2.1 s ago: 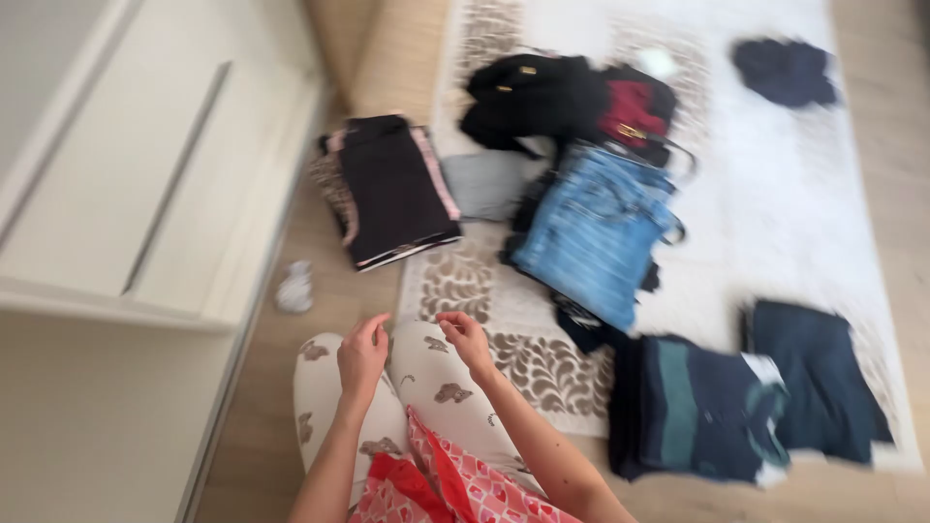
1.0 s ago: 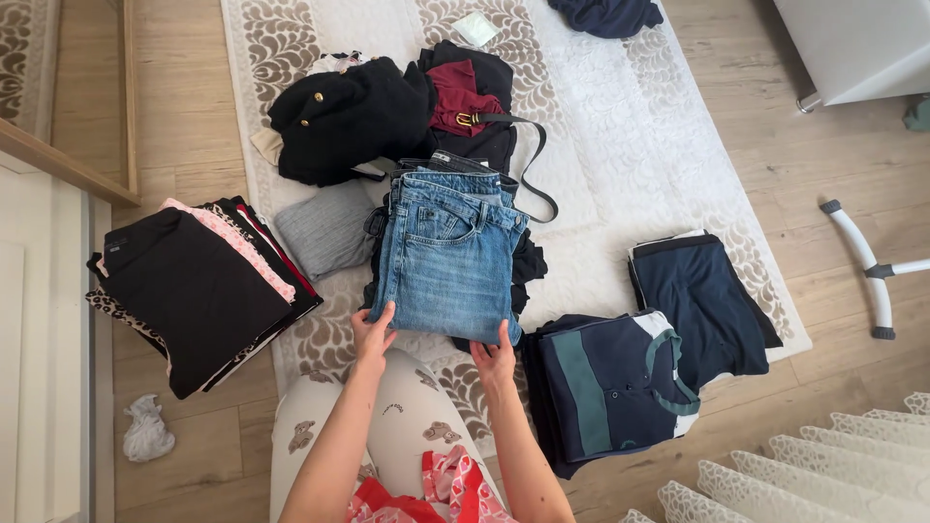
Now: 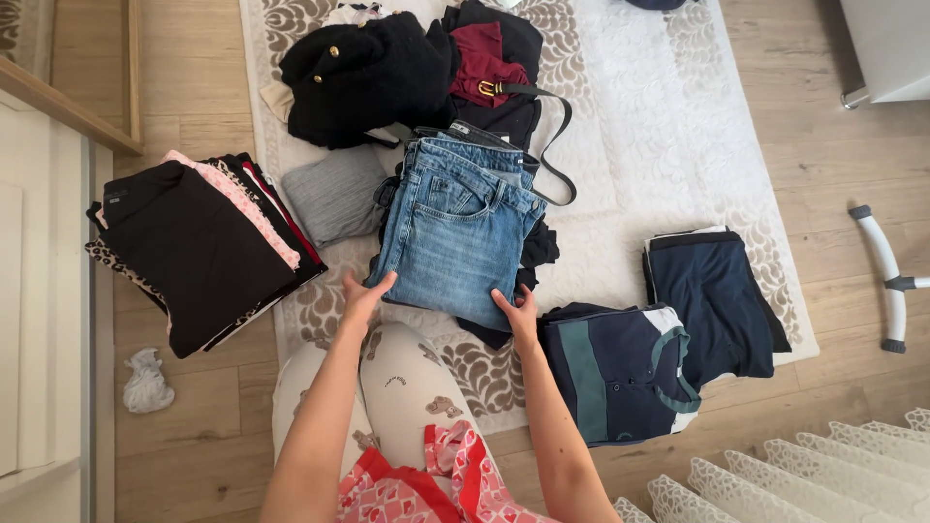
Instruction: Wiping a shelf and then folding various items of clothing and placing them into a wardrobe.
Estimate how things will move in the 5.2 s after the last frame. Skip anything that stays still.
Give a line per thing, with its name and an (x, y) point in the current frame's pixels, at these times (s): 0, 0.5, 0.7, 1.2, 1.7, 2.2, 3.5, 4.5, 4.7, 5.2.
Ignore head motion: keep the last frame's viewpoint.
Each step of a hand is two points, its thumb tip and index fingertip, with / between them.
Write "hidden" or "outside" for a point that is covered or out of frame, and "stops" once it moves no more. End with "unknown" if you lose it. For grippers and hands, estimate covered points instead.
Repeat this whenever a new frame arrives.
folded blue jeans: (458, 231) (456, 227) (461, 222) (460, 223) (454, 228) (457, 223) (465, 188) (461, 212) (464, 216) (459, 221)
left hand: (392, 273)/(350, 264) (388, 269)/(372, 277) (397, 255)/(395, 258) (391, 263)/(388, 263) (386, 277)/(383, 277) (388, 243)/(376, 248) (411, 202)/(410, 209) (411, 232)/(394, 222) (415, 239)/(390, 223) (405, 250)/(368, 236)
right hand: (494, 293)/(525, 283) (496, 284)/(504, 290) (499, 279)/(500, 290) (498, 280)/(507, 281) (491, 284)/(514, 280) (500, 274)/(516, 283) (526, 224)/(510, 235) (504, 262)/(513, 268) (501, 264)/(516, 264) (504, 278)/(532, 283)

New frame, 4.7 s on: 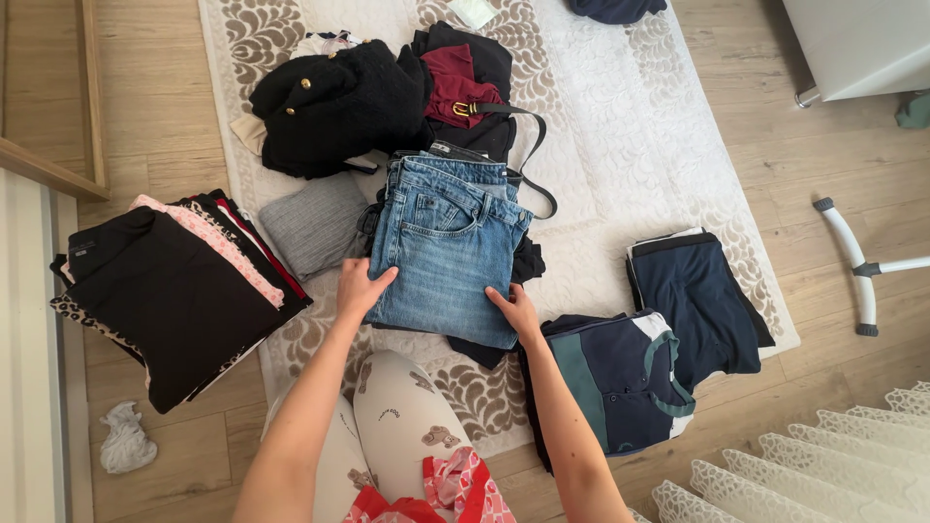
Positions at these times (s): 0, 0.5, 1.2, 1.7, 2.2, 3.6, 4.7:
folded blue jeans: (448, 248) (444, 249) (440, 246) (442, 256) (440, 258) outside outside
left hand: (398, 271)/(370, 256) (389, 285)/(349, 273) (372, 288)/(352, 286) (392, 267)/(384, 271) (392, 291)/(389, 274) outside outside
right hand: (487, 290)/(502, 286) (492, 303)/(519, 303) (488, 313)/(496, 331) (503, 282)/(487, 290) (487, 299)/(487, 279) outside outside

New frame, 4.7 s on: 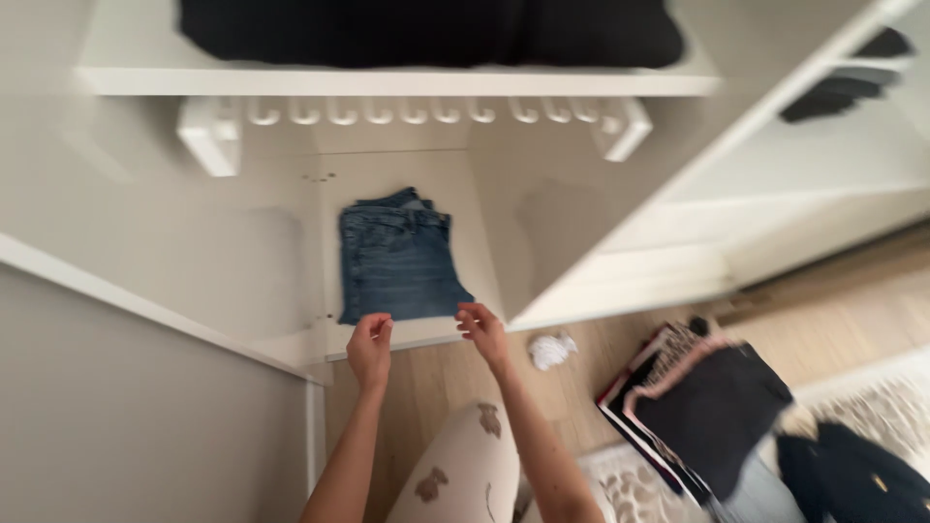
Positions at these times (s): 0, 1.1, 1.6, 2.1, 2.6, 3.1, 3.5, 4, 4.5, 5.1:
folded charcoal jeans: hidden outside outside outside outside outside outside (556, 377) (416, 329) (372, 235)
left hand: (389, 321)/(385, 317) outside outside outside outside outside outside/(717, 515) (522, 388)/(527, 361) (360, 353)/(360, 328) (308, 234)/(303, 216)
right hand: (462, 313)/(462, 305) outside outside outside outside outside outside (610, 448)/(619, 423) (461, 350)/(463, 326) (403, 225)/(405, 207)

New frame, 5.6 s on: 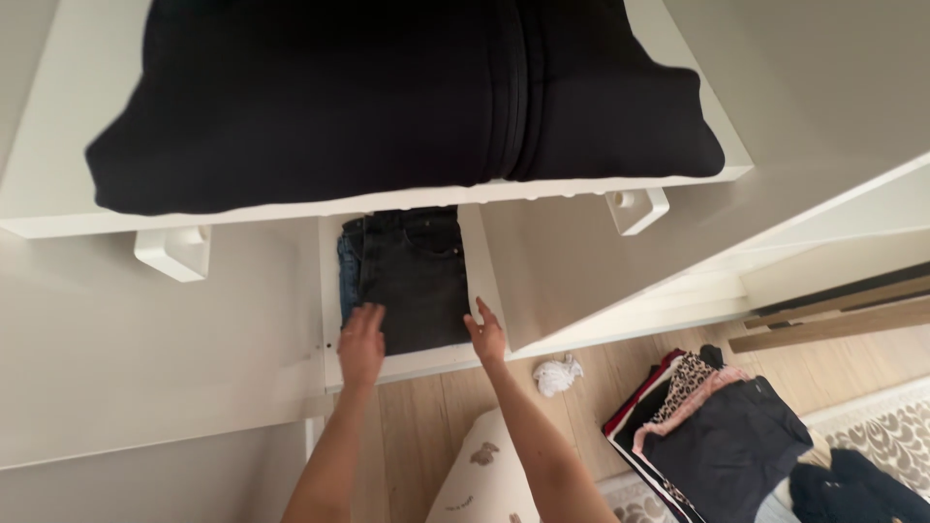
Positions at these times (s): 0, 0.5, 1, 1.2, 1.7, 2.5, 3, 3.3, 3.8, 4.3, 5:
folded charcoal jeans: (411, 282) (392, 266) (392, 266) (392, 266) (392, 266) (392, 266) (392, 266) (392, 266) (392, 266) (392, 266) hidden
folded black jeans: outside outside outside outside outside outside outside outside (567, 421) (437, 374) (391, 232)
left hand: (377, 333)/(378, 306) (561, 416)/(563, 408) outside outside outside outside outside outside (546, 476)/(543, 445) (363, 460)/(366, 428) (326, 250)/(321, 238)
right hand: (466, 317)/(481, 298) (575, 429)/(575, 416) outside outside outside outside outside outside outside (496, 463)/(489, 439) (431, 248)/(433, 235)

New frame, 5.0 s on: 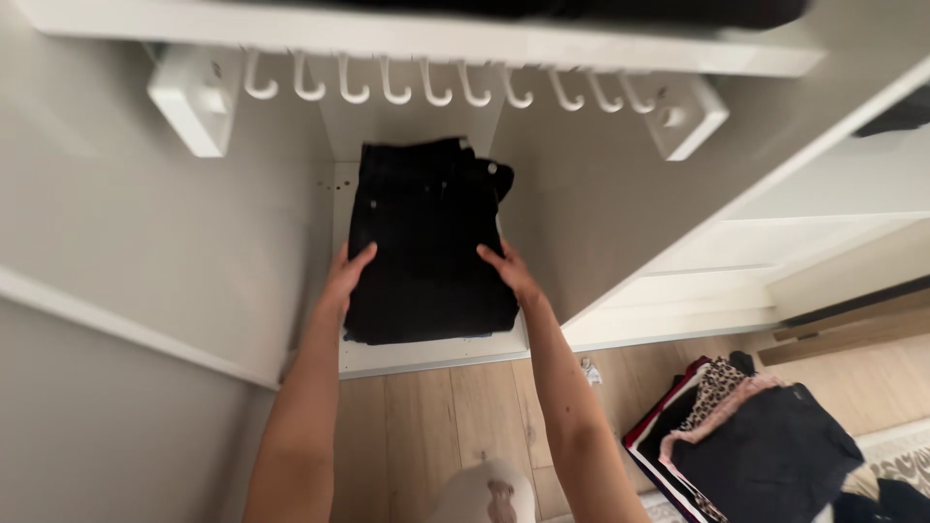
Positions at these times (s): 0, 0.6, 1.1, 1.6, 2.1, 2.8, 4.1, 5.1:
folded black jeans: (429, 244) (413, 257) (416, 262) (398, 273) stops
left hand: (375, 246)/(369, 238) (367, 290)/(357, 300) (370, 311)/(352, 318) (438, 383)/(435, 382) outside outside outside outside
right hand: (480, 250)/(480, 238) (468, 274)/(480, 260) (468, 290)/(484, 275) (539, 428)/(539, 419) outside outside outside outside

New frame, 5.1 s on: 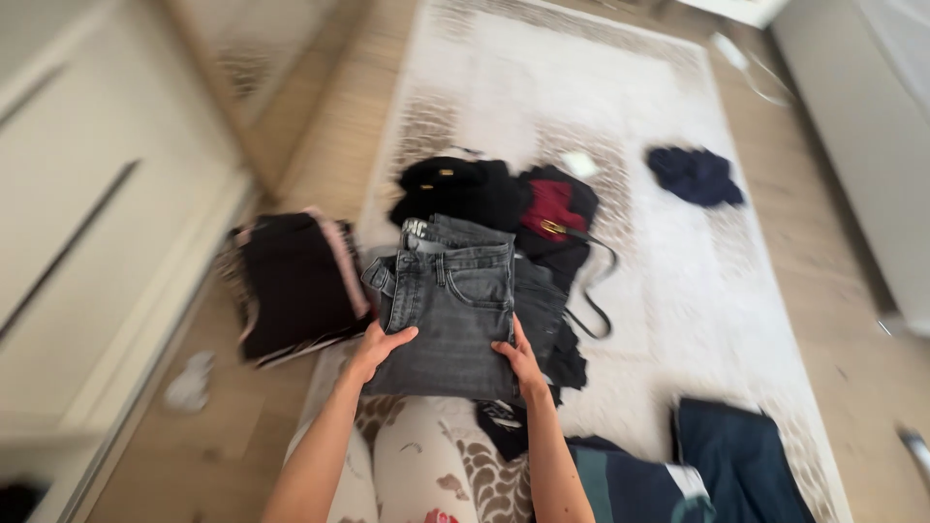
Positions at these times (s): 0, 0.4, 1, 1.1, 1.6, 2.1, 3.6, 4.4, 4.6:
folded gray jeans with lettered waistband: (446, 309) (280, 370) outside outside outside outside outside hidden hidden
left hand: (415, 331)/(409, 314) (268, 401)/(266, 390) outside outside outside outside outside (409, 355)/(412, 346) (423, 346)/(422, 330)
right hand: (493, 346)/(504, 308) (369, 364)/(363, 314) outside/(101, 481) outside/(65, 514) outside outside (159, 489)/(161, 471) (439, 372)/(442, 366) (466, 367)/(477, 361)

